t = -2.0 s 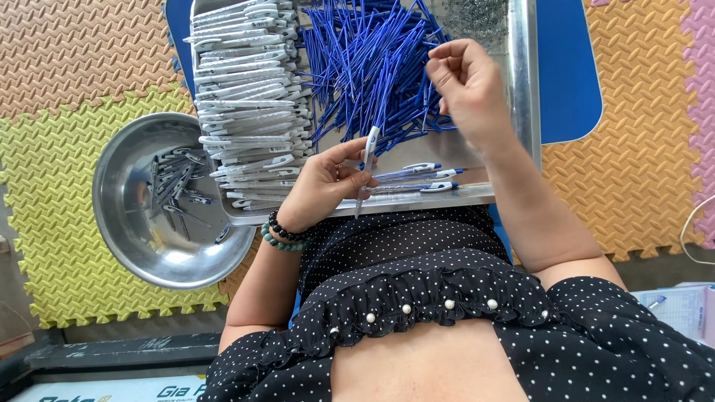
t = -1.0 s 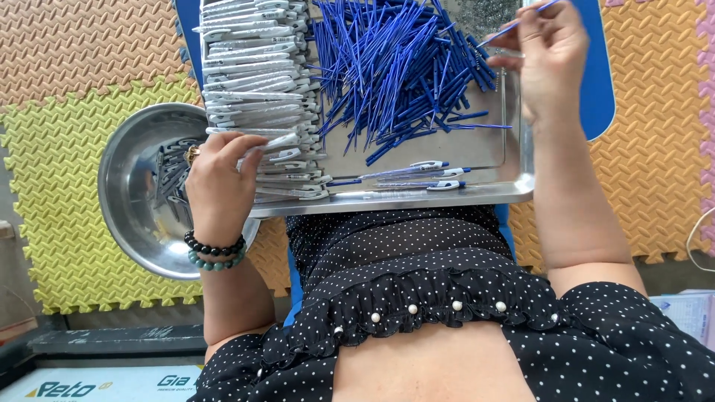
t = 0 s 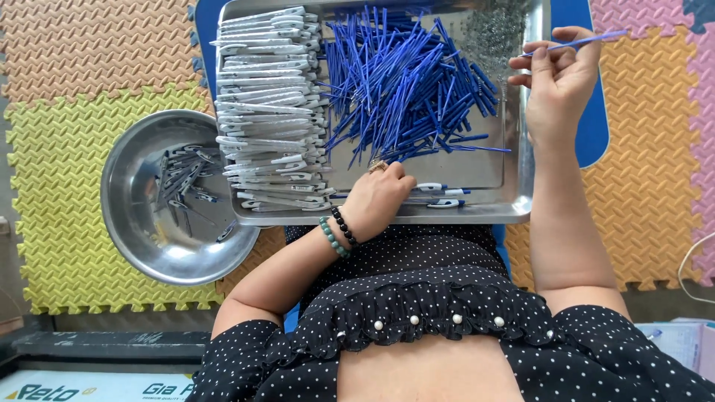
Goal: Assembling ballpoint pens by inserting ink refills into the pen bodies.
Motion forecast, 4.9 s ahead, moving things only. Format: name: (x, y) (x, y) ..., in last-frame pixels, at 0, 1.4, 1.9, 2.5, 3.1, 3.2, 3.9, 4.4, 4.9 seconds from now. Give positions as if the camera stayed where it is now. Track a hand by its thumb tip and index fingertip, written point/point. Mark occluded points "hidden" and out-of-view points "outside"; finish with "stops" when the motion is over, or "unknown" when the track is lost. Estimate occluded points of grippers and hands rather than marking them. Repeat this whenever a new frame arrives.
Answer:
blue ink refill: (574, 44) (436, 134) (429, 150) (432, 115) (436, 122) (430, 137) (421, 151) (425, 149) (419, 155)
white and clear pen: (411, 186) (382, 156) stops
left hand: (399, 189)/(405, 184) (385, 163)/(380, 126) (388, 162)/(380, 125) (378, 165)/(376, 131) stops
right hand: (539, 48)/(557, 33) (389, 149)/(397, 142) (386, 149)/(393, 145) (402, 141)/(414, 93) (394, 137)/(400, 130) (387, 148)/(396, 139) (382, 152)/(390, 148) stops

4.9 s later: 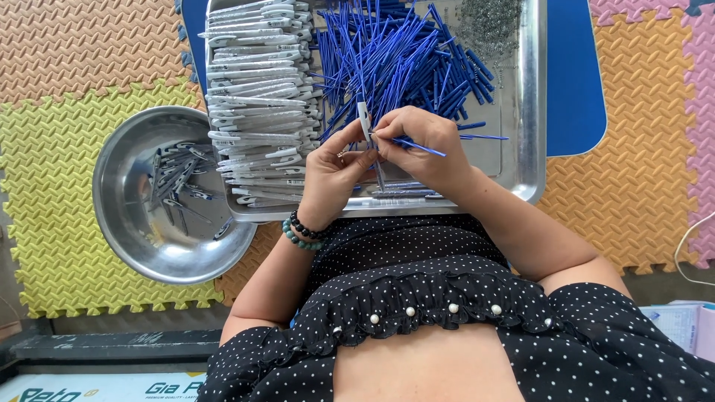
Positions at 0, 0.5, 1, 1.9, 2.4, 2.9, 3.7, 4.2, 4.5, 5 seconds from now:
blue ink refill: (411, 144) (412, 98) (407, 106) (398, 118) (404, 119) (399, 130) (526, 18) (499, 38) (487, 48) (476, 59)
white and clear pen: (371, 146) (367, 148) (382, 166) (375, 181) (361, 174) (332, 177) (259, 139) hidden hidden hidden
white and clear pen: (410, 186) (410, 186) (410, 186) (410, 186) (410, 186) (410, 186) (410, 186) (431, 182) (432, 183) (389, 145)
left hand: (374, 154)/(361, 120) (368, 155)/(363, 121) (383, 179)/(387, 144) (376, 175)/(380, 141) (363, 152)/(371, 149) (331, 150)/(336, 131) (260, 158)/(270, 142) (412, 186)/(420, 181) (414, 186)/(421, 178) (384, 157)/(391, 134)
right hand: (374, 140)/(381, 139) (391, 124)/(403, 90) (390, 113)/(398, 120) (395, 115)/(388, 122) (409, 105)/(404, 117) (401, 122)/(397, 121) (512, 27)/(513, 21) (477, 46)/(481, 47) (474, 52)/(475, 50) (450, 75)/(455, 69)

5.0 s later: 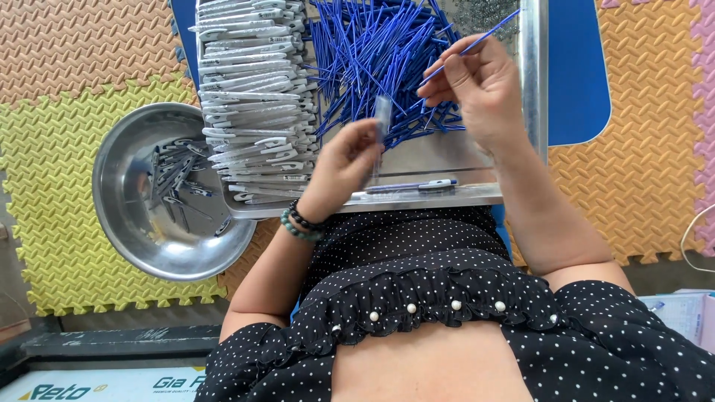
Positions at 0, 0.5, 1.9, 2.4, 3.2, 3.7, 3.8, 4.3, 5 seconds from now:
blue ink refill: (469, 47) (418, 101) hidden (427, 54) (391, 109) (410, 98) (426, 83) outside (491, 2)
white and clear pen: (380, 138) (371, 136) (385, 160) (379, 170) (344, 168) (339, 166) (324, 130) outside hidden
left hand: (378, 151)/(385, 127) (370, 145)/(370, 114) (381, 169)/(388, 140) (376, 177)/(386, 149) (347, 144)/(357, 134) (340, 140)/(347, 122) (315, 116)/(310, 77) (236, 10)/outside (373, 111)/(377, 113)
right hand: (443, 65)/(448, 58) (380, 120)/(388, 112) (389, 101)/(393, 110) (438, 40)/(430, 29) (410, 82)/(390, 80) (416, 89)/(399, 90) (429, 77)/(413, 78) outside outside

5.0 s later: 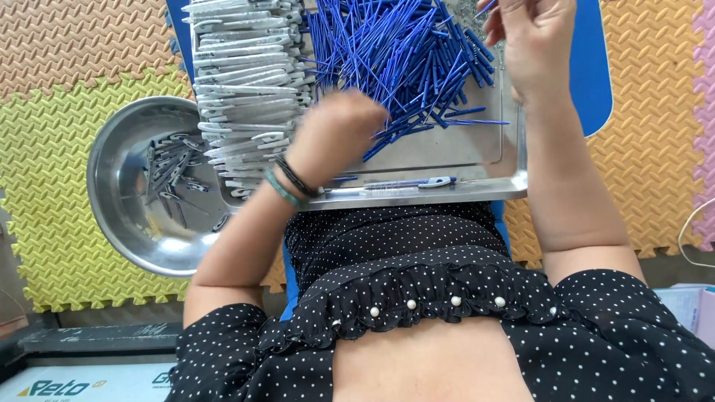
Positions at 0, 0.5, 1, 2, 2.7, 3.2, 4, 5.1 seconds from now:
blue ink refill: (488, 7) (485, 33) (417, 109) hidden (427, 56) (410, 81) (386, 113) outside
white and clear pen: (409, 183) (418, 172) (371, 140) (366, 139) (376, 169) (369, 168) (349, 180) hidden
left hand: (371, 114)/(375, 116) (406, 173)/(418, 164) (368, 135)/(368, 106) (366, 141)/(365, 112) (378, 170)/(387, 146) (365, 148)/(366, 119) (349, 156)/(361, 151) (95, 31)/(80, 24)
right hand: outside (445, 55)/(452, 44) (375, 124)/(383, 117) (389, 115)/(406, 46) (438, 43)/(427, 42) (400, 96)/(383, 97) (394, 109)/(378, 107) (603, 1)/outside

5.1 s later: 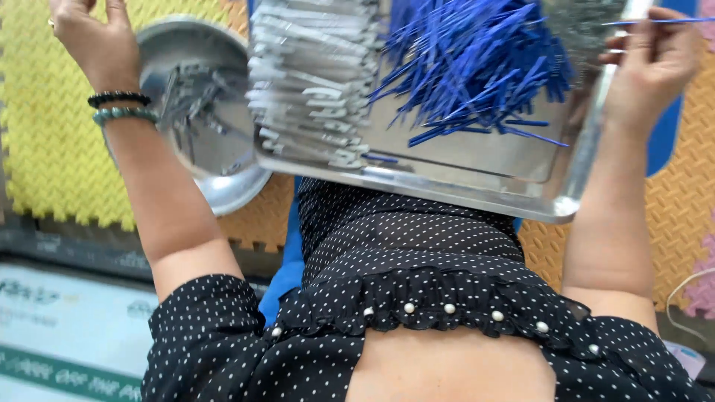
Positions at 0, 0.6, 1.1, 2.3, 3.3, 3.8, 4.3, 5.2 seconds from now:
blue ink refill: (661, 21) (671, 31) (690, 37) hidden (462, 118) (453, 131) (447, 149) hidden
white and clear pen: hidden hidden hidden hidden (386, 137) (399, 156) (398, 156) (405, 173)
white and clear pen: hidden hidden hidden (435, 133) (420, 160) stops
white and clear pen: hidden hidden hidden (503, 191) (494, 209) stops
left hand: (122, 3)/outside (230, 110)/(235, 78) (248, 106)/(243, 99) (442, 177)/(453, 166) (395, 151)/(388, 122) (405, 161)/(397, 112) (407, 160)/(391, 113) (409, 181)/(410, 136)
right hand: (644, 22)/(649, 13) (695, 33)/(667, 34) (714, 40)/(684, 40) (598, 14)/(592, 18) (431, 141)/(440, 124) (412, 145)/(422, 136) (407, 150)/(415, 146) (416, 119)/(423, 122)

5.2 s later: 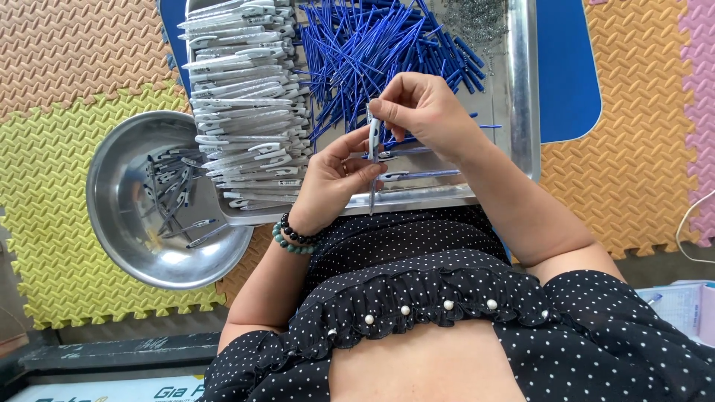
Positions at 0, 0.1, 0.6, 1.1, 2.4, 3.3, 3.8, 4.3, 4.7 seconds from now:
blue ink refill: hidden hidden hidden hidden (518, 12) (439, 90) (416, 116) (410, 134) (416, 89)
white and clear pen: (373, 164) (373, 166) (359, 177) (348, 168) hidden hidden hidden hidden hidden
white and clear pen: (372, 143) (372, 143) (372, 143) (372, 143) (372, 143) (359, 134) (365, 139) (365, 135) (358, 133)
left hand: (377, 171)/(373, 128) (377, 173)/(375, 130) (362, 171)/(359, 123) (348, 148)/(360, 142) (263, 80)/(257, 56) (357, 134)/(359, 103) (360, 137)/(362, 104) (361, 137)/(356, 104) (355, 136)/(354, 106)
right hand: (372, 109)/(380, 112) (376, 106)/(381, 110) (408, 65)/(404, 57) (380, 114)/(368, 107) outside (400, 108)/(411, 94) (374, 130)/(382, 119) (370, 130)/(379, 129) (384, 113)/(399, 76)

